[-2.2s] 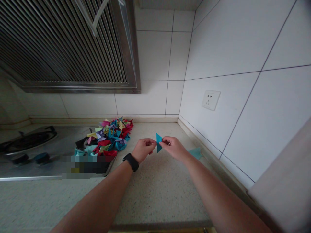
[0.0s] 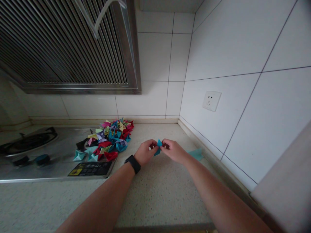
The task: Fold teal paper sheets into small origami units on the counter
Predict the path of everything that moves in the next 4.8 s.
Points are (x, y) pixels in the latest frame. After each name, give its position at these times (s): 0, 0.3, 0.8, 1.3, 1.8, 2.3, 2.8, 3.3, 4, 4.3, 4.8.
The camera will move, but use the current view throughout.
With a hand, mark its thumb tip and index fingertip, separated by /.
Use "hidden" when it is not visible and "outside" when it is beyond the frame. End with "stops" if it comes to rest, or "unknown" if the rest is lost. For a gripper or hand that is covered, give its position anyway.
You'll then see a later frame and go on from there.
folded teal origami unit: (158, 147) (158, 148) (159, 147) (159, 147) (160, 147) (159, 148) (160, 150) (159, 151) (159, 154) stops
right hand: (160, 147)/(161, 148) (161, 147)/(162, 149) (161, 148)/(163, 150) (162, 149)/(163, 151) (163, 149)/(165, 150) (162, 149)/(165, 151) (162, 149)/(163, 152) (161, 150)/(162, 153) (160, 147)/(162, 154) (160, 149)/(163, 155) (161, 151)/(165, 157)

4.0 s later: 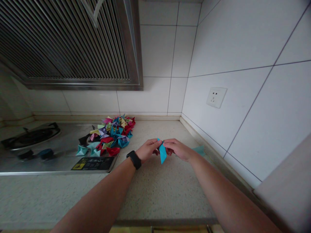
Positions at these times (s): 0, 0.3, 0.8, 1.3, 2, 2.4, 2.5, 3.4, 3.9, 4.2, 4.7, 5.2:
folded teal origami unit: (162, 151) (162, 151) (164, 153) (164, 148) (159, 141) (159, 139) (159, 139) (190, 132) stops
left hand: (162, 141)/(164, 149) (162, 142)/(163, 149) (161, 140)/(161, 147) (162, 140)/(162, 149) (159, 139)/(159, 145) (157, 136)/(157, 141) (157, 136)/(157, 142) (159, 144)/(160, 148) (159, 145)/(160, 149) (159, 145)/(160, 149) (158, 145)/(159, 149) (157, 148)/(158, 150)
right hand: (163, 145)/(165, 151) (163, 146)/(166, 152) (164, 148)/(168, 154) (165, 143)/(168, 150) (161, 151)/(162, 144) (166, 145)/(167, 145) (167, 144)/(168, 145) (197, 136)/(197, 134) (192, 135)/(196, 134) (193, 134)/(196, 134) (181, 127)/(184, 129) (157, 144)/(158, 145)

